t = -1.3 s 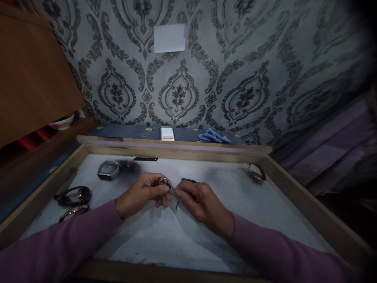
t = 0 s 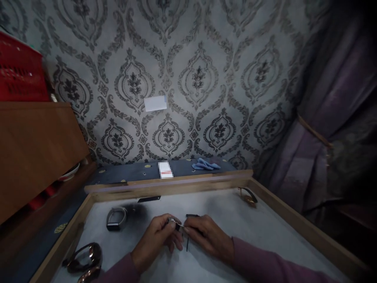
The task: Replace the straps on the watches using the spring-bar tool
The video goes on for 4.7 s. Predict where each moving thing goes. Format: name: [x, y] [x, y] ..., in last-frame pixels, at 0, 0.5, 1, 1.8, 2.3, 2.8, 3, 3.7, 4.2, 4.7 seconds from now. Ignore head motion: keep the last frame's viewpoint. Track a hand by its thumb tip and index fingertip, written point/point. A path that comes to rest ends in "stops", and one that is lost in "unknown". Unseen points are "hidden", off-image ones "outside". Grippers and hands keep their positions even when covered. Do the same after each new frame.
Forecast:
small silver watch with white dial: [174, 222] [168, 214] [171, 219] [172, 217] [172, 219] [172, 219] stops
thin metal spring-bar tool: [182, 226] [182, 219] [179, 214] [182, 222] [182, 223] stops
left hand: [179, 219]/[180, 227] [177, 216]/[171, 223] [177, 218]/[175, 226] [177, 216]/[177, 227] [178, 217]/[177, 229] [180, 220]/[177, 230] [179, 219]/[178, 230] [179, 218]/[178, 229] [178, 220]/[177, 231] [179, 221]/[176, 234]
right hand: [183, 226]/[188, 239] [185, 216]/[190, 227] [180, 215]/[184, 228] [182, 224]/[184, 237] [181, 226]/[184, 239] [182, 226]/[185, 240] [181, 226]/[184, 240] [181, 227]/[184, 240] [183, 226]/[186, 241] [188, 228]/[193, 243]

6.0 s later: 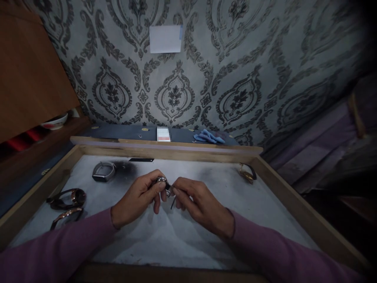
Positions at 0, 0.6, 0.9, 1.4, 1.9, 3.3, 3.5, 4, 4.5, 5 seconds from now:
small silver watch with white dial: [161, 181] [162, 182] [163, 182] [161, 184] [162, 184] [161, 181] [162, 182] [163, 180] [167, 186] [167, 183]
left hand: [169, 181]/[166, 191] [170, 183]/[166, 193] [172, 183]/[166, 194] [170, 184]/[163, 196] [171, 186]/[163, 196] [169, 186]/[164, 190] [168, 189]/[163, 191] [169, 186]/[162, 191] [172, 191]/[167, 196] [171, 186]/[165, 193]
right hand: [173, 190]/[176, 204] [175, 191]/[179, 205] [175, 191]/[180, 204] [177, 193]/[179, 206] [178, 195]/[178, 207] [185, 176]/[182, 177] [187, 175]/[182, 174] [193, 185]/[189, 185] [196, 184]/[193, 184] [186, 184]/[192, 185]

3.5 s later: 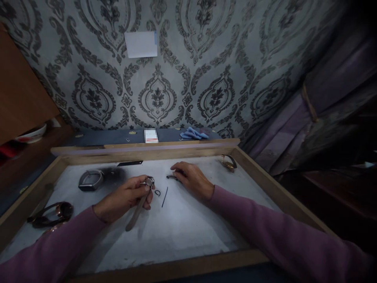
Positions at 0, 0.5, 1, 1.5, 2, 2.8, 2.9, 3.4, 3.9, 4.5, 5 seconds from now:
small silver watch with white dial: [150, 182] [151, 180] [156, 185] [155, 182] [156, 180] [162, 185] [163, 185] [157, 178] [160, 181] [168, 174] [164, 183]
black strap half with buckle: [171, 177] [171, 177] [175, 177] [171, 179] [168, 185] [163, 200] [162, 202] [156, 199] [149, 208] [144, 185] [145, 184]
left hand: [155, 188]/[152, 191] [156, 185]/[151, 191] [159, 189]/[156, 195] [158, 185]/[154, 192] [158, 185]/[157, 194] [165, 190]/[164, 197] [164, 191]/[164, 199] [159, 183]/[160, 190] [160, 185]/[162, 194] [155, 182]/[156, 185] [154, 182]/[151, 179]
right hand: [175, 172]/[171, 172] [181, 181]/[178, 181] [184, 180]/[181, 180] [175, 181]/[179, 181] [164, 180]/[171, 180] [161, 181]/[160, 180] [159, 182]/[159, 183] [160, 180]/[160, 181] [160, 180]/[160, 176] [163, 176]/[167, 179] [161, 181]/[168, 182]

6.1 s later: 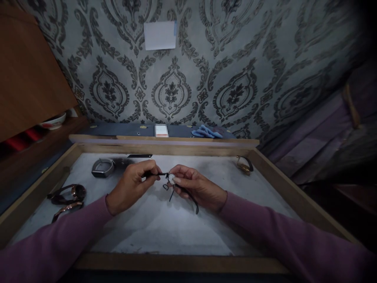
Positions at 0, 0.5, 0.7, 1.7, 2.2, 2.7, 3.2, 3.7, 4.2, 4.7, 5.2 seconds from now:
small silver watch with white dial: [171, 178] [171, 183] [170, 185] [170, 186] [171, 190] [171, 188] [174, 185] [173, 181] [176, 176] [174, 178] [171, 181]
black strap half with buckle: [154, 175] [161, 180] [162, 182] [162, 183] [162, 186] [163, 185] [163, 184] [166, 188] [167, 189] [160, 187] [153, 174]
left hand: [158, 176]/[156, 181] [165, 175]/[161, 182] [164, 179]/[160, 186] [165, 183]/[162, 185] [165, 184]/[162, 186] [166, 184]/[161, 185] [166, 183]/[161, 182] [168, 186]/[163, 185] [169, 188]/[165, 187] [167, 190]/[166, 193] [162, 176]/[158, 181]
right hand: [173, 180]/[172, 176] [171, 185]/[170, 179] [171, 189]/[169, 182] [171, 189]/[168, 184] [172, 191]/[168, 187] [172, 189]/[169, 186] [174, 186]/[173, 182] [175, 180]/[174, 177] [178, 176]/[176, 173] [175, 178]/[174, 175] [172, 183]/[171, 179]

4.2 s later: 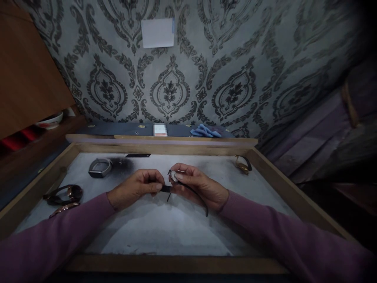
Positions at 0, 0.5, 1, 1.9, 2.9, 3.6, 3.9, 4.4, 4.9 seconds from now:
small silver watch with white dial: [173, 176] [171, 178] [168, 181] [166, 185] [167, 186] [167, 190] [170, 193] [169, 198] [169, 194]
black strap half with buckle: [164, 189] [157, 187] [150, 174] [152, 180] [153, 184] [154, 186] [160, 189] [157, 191] [163, 193]
left hand: [166, 188]/[162, 187] [164, 190]/[163, 193] [159, 176]/[155, 181] [160, 182]/[157, 189] [160, 186]/[156, 187] [164, 190]/[159, 192] [165, 194]/[162, 192] [164, 197]/[161, 197] [167, 192]/[164, 196]
right hand: [175, 176]/[173, 173] [172, 178]/[172, 174] [169, 183]/[168, 179] [165, 187]/[165, 184] [167, 189]/[165, 189] [162, 193]/[168, 195] [166, 192]/[169, 193] [162, 195]/[168, 199] [163, 195]/[169, 196]

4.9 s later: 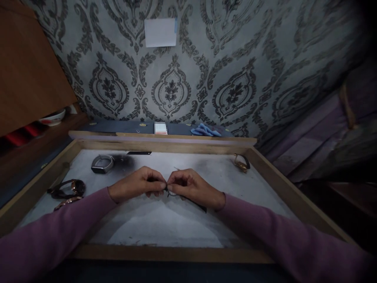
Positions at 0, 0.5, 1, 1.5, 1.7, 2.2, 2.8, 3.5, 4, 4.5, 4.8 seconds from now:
small silver watch with white dial: [171, 189] [168, 181] [167, 178] [169, 175] [171, 180] [173, 183] [174, 184] [179, 194] [183, 190] [175, 187] [175, 187]
black strap half with buckle: [164, 188] [161, 179] [160, 177] [156, 176] [154, 176] [163, 182] [163, 182] [162, 181] [167, 174] [162, 166] [163, 168]
left hand: [169, 187]/[165, 192] [164, 180]/[161, 184] [163, 177]/[160, 180] [159, 177]/[160, 182] [163, 178]/[162, 183] [167, 182]/[169, 187] [169, 183]/[170, 186] [166, 184]/[173, 188] [159, 173]/[165, 170] [164, 178]/[165, 183] [162, 180]/[162, 187]
right hand: [165, 190]/[171, 191] [169, 192]/[168, 185] [169, 186]/[170, 178] [172, 176]/[177, 184] [172, 181]/[171, 175] [172, 185]/[174, 189] [173, 186]/[173, 192] [174, 189]/[172, 189] [173, 180]/[175, 184] [169, 180]/[170, 184] [167, 184]/[166, 187]

